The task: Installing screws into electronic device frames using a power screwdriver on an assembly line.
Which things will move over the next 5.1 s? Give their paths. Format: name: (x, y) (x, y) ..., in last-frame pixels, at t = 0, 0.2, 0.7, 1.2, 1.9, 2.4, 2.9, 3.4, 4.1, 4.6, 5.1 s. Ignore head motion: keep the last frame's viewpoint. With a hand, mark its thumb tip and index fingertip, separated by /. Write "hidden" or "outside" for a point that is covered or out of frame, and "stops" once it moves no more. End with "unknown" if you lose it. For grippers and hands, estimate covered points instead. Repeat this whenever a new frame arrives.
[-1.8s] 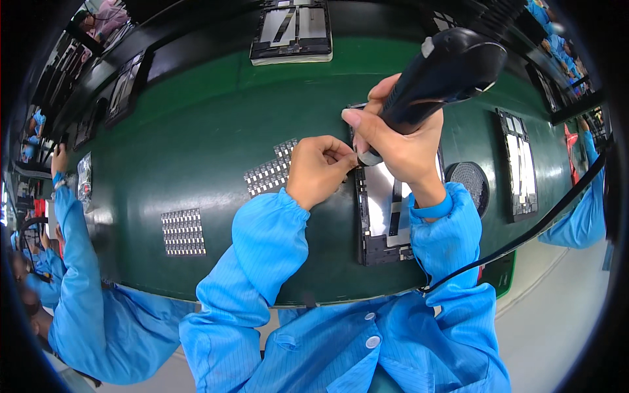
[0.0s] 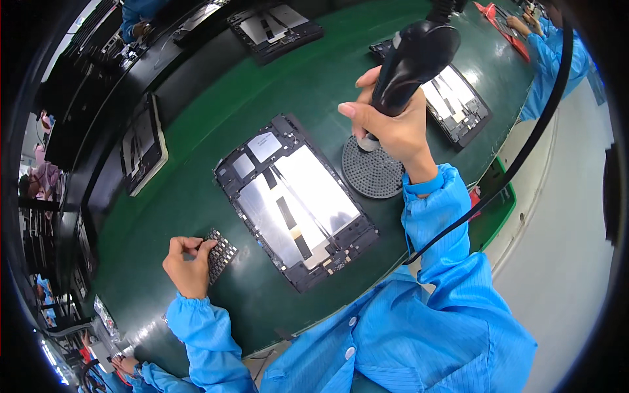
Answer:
black power screwdriver: (408, 71) (405, 74) (423, 77) (201, 112) (194, 124) (196, 131) (332, 119) (346, 146) (296, 145) (425, 44) (428, 56)
black tablet frame: (295, 201) (295, 201) (295, 201) (295, 201) (295, 201) (302, 204) (250, 162) (167, 119) (134, 160) stops
black tablet frame: (275, 31) (275, 31) (275, 31) (275, 31) (275, 31) (275, 31) (275, 31) (275, 31) (199, 63) (273, 166) (307, 192)
notched sheet of small circuit boards: (218, 255) (215, 250) (220, 252) (230, 244) (203, 243) (209, 249) stops
left hand: (208, 241)/(195, 245) (207, 242)/(192, 236) (221, 252)/(206, 242) (226, 246)/(222, 245) (217, 247)/(215, 246) (319, 278)/(316, 266) (286, 230)/(262, 208) (195, 146)/(192, 126) (191, 76)/(189, 60) (281, 240)/(279, 206) (348, 274)/(336, 250)
right hand: (344, 107)/(360, 86) (341, 111)/(357, 91) (345, 108)/(365, 78) (180, 192)/(176, 162) (180, 193)/(182, 170) (183, 204)/(185, 183) (274, 168)/(276, 125) (297, 205)/(297, 162) (315, 172)/(293, 152) (445, 53)/(377, 56) (447, 66)/(387, 54)

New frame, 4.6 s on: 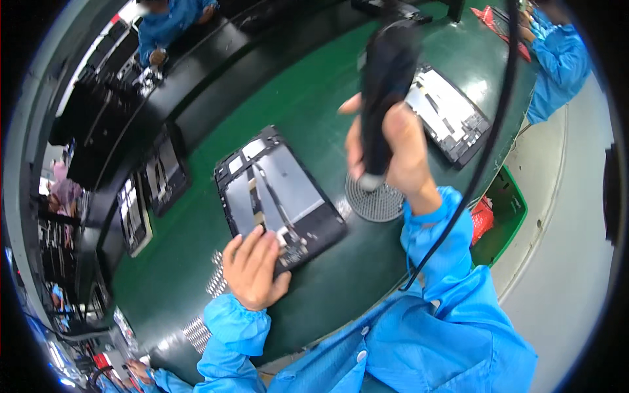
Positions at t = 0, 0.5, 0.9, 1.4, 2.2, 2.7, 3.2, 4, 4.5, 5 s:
black power screwdriver: (385, 93) (397, 99) (394, 96) (390, 96) (316, 145) (209, 185) (208, 190) (390, 112) (396, 91) (387, 91)
black tablet frame: (277, 201) (307, 225) stops
notched sheet of small circuit boards: (216, 277) (216, 277) (216, 277) (216, 277) (216, 277) (216, 277) (216, 277) (230, 267) (230, 258) (225, 264)
left hand: (279, 270)/(275, 242) (341, 300)/(329, 279) (294, 278)/(294, 276) (268, 272)/(263, 269) (266, 232)/(262, 229) (268, 228)/(266, 229) (267, 227)/(267, 229) (233, 262)/(216, 253) (226, 253)/(220, 250) (273, 270)/(268, 269)
right hand: (399, 103)/(345, 109) (412, 109)/(362, 99) (405, 106)/(360, 98) (397, 104)/(360, 104) (391, 158)/(264, 146) (210, 210)/(199, 195) (206, 216)/(203, 203) (353, 152)/(349, 69) (342, 123)/(355, 106) (336, 127)/(349, 109)

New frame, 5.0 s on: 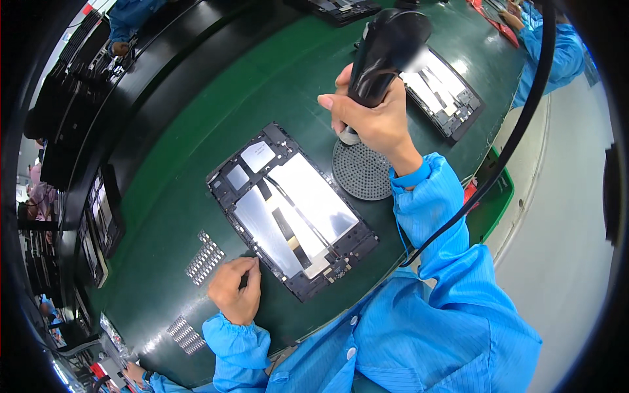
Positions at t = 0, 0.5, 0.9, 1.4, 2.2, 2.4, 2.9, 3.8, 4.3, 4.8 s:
black power screwdriver: (383, 64) (357, 82) (183, 159) (184, 165) (194, 148) (275, 129) (196, 296) (317, 281) (320, 264) (318, 191)
black tablet frame: (291, 209) (291, 209) (291, 209) (291, 209) (256, 233) (179, 198) (86, 287) stops
black tablet frame: (439, 90) (439, 90) (439, 90) (439, 90) (439, 90) (439, 90) (439, 90) (418, 74) (417, 61) (310, 49)
left hand: (256, 264)/(251, 264) (260, 263)/(255, 257) (250, 260)/(245, 254) (245, 261)/(244, 253) (336, 281)/(325, 263) (279, 226)/(261, 204) (277, 143)/(261, 115) (402, 129)/(410, 101) (392, 103)/(404, 76) (247, 67)/(247, 46)
right hand: (324, 102)/(339, 83) (279, 123)/(293, 80) (176, 224)/(163, 201) (175, 222)/(175, 202) (179, 212)/(171, 185) (227, 205)/(225, 166) (249, 337)/(214, 308) (415, 366)/(355, 349) (410, 347)/(354, 329) (377, 306)/(325, 277)

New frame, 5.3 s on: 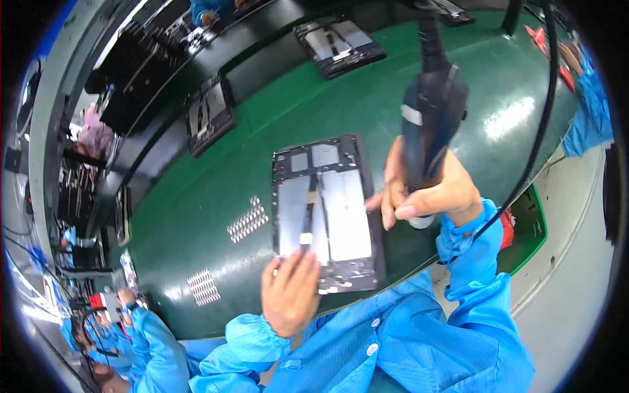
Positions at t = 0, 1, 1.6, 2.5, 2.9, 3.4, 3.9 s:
black power screwdriver: (430, 133) (469, 91) (446, 90) (451, 104) (359, 149) (291, 146) (288, 151)
black tablet frame: (324, 214) (339, 212) (348, 208) (348, 215) stops
left hand: (313, 290)/(314, 265) (335, 244)/(313, 205) (343, 239)/(346, 231) (282, 231)/(280, 227) (304, 212)/(301, 210) stops
right hand: (403, 214)/(389, 174) (409, 115)/(418, 78) (389, 114)/(402, 94) (395, 116)/(412, 93) (309, 182)/(320, 134) (251, 203)/(252, 172) (255, 203)/(255, 176)

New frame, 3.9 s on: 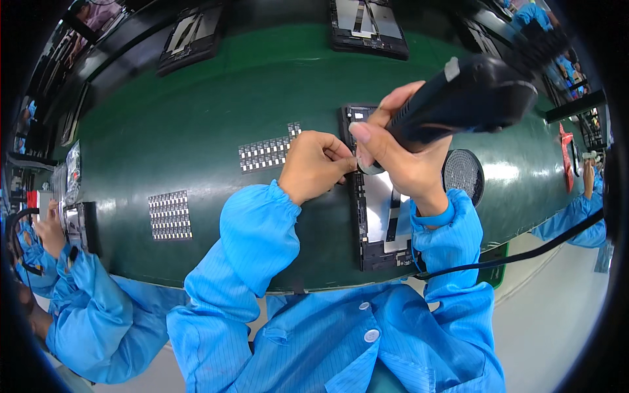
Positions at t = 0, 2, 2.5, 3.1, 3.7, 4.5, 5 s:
black power screwdriver: (457, 106) (517, 138) (535, 141) (456, 84) (453, 96) (461, 102) (469, 126)
notched sheet of small circuit boards: (266, 153) (273, 153) (279, 155) stops
left hand: (352, 163)/(347, 163) (285, 137)/(282, 129) (347, 209)/(352, 202) (350, 204)/(354, 193) (341, 194)/(347, 184) (336, 203)/(348, 194) (332, 202)/(344, 189)
right hand: (355, 130)/(384, 101) (476, 128)/(488, 126) (463, 131)/(489, 113) (361, 110)/(388, 81) (350, 124)/(381, 96) (367, 127)/(389, 98) (358, 151)/(391, 119)

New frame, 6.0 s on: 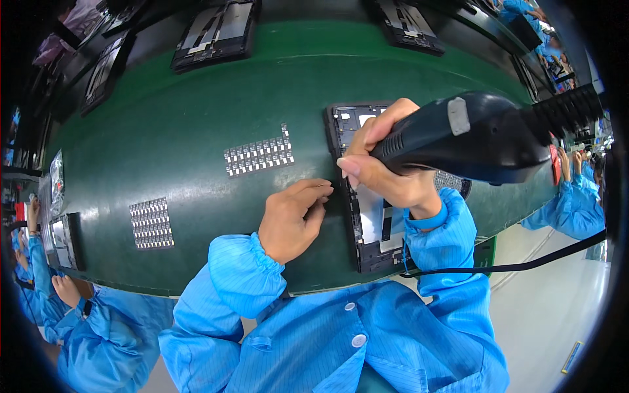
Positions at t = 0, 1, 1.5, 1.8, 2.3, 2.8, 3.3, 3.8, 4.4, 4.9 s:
black power screwdriver: (457, 138) (499, 148) (482, 150) (489, 145) (517, 147) (547, 151) (532, 138) (529, 133) (533, 146) (534, 138)
black tablet frame: (375, 192) (323, 39) (304, 15) stops
black tablet frame: (216, 34) (216, 34) (201, 36) (203, 23) (204, 11) (408, 147) (403, 163) stops
left hand: (318, 204)/(328, 189) (316, 88)/(315, 67) (155, 86)/(169, 54) (162, 67)/(164, 40) (125, 44)/(130, 25) (377, 209)/(406, 176) (388, 155)/(400, 115) (408, 138)/(408, 124) (374, 161)/(370, 154) (386, 143)/(381, 137)
right hand: (340, 163)/(368, 132) (451, 164)/(469, 115) (495, 169)/(448, 140) (502, 167)/(456, 145) (530, 166)/(480, 130) (558, 167)/(527, 125) (542, 152)/(511, 119) (537, 140)/(510, 119) (549, 180)/(523, 123) (557, 173)/(515, 104)

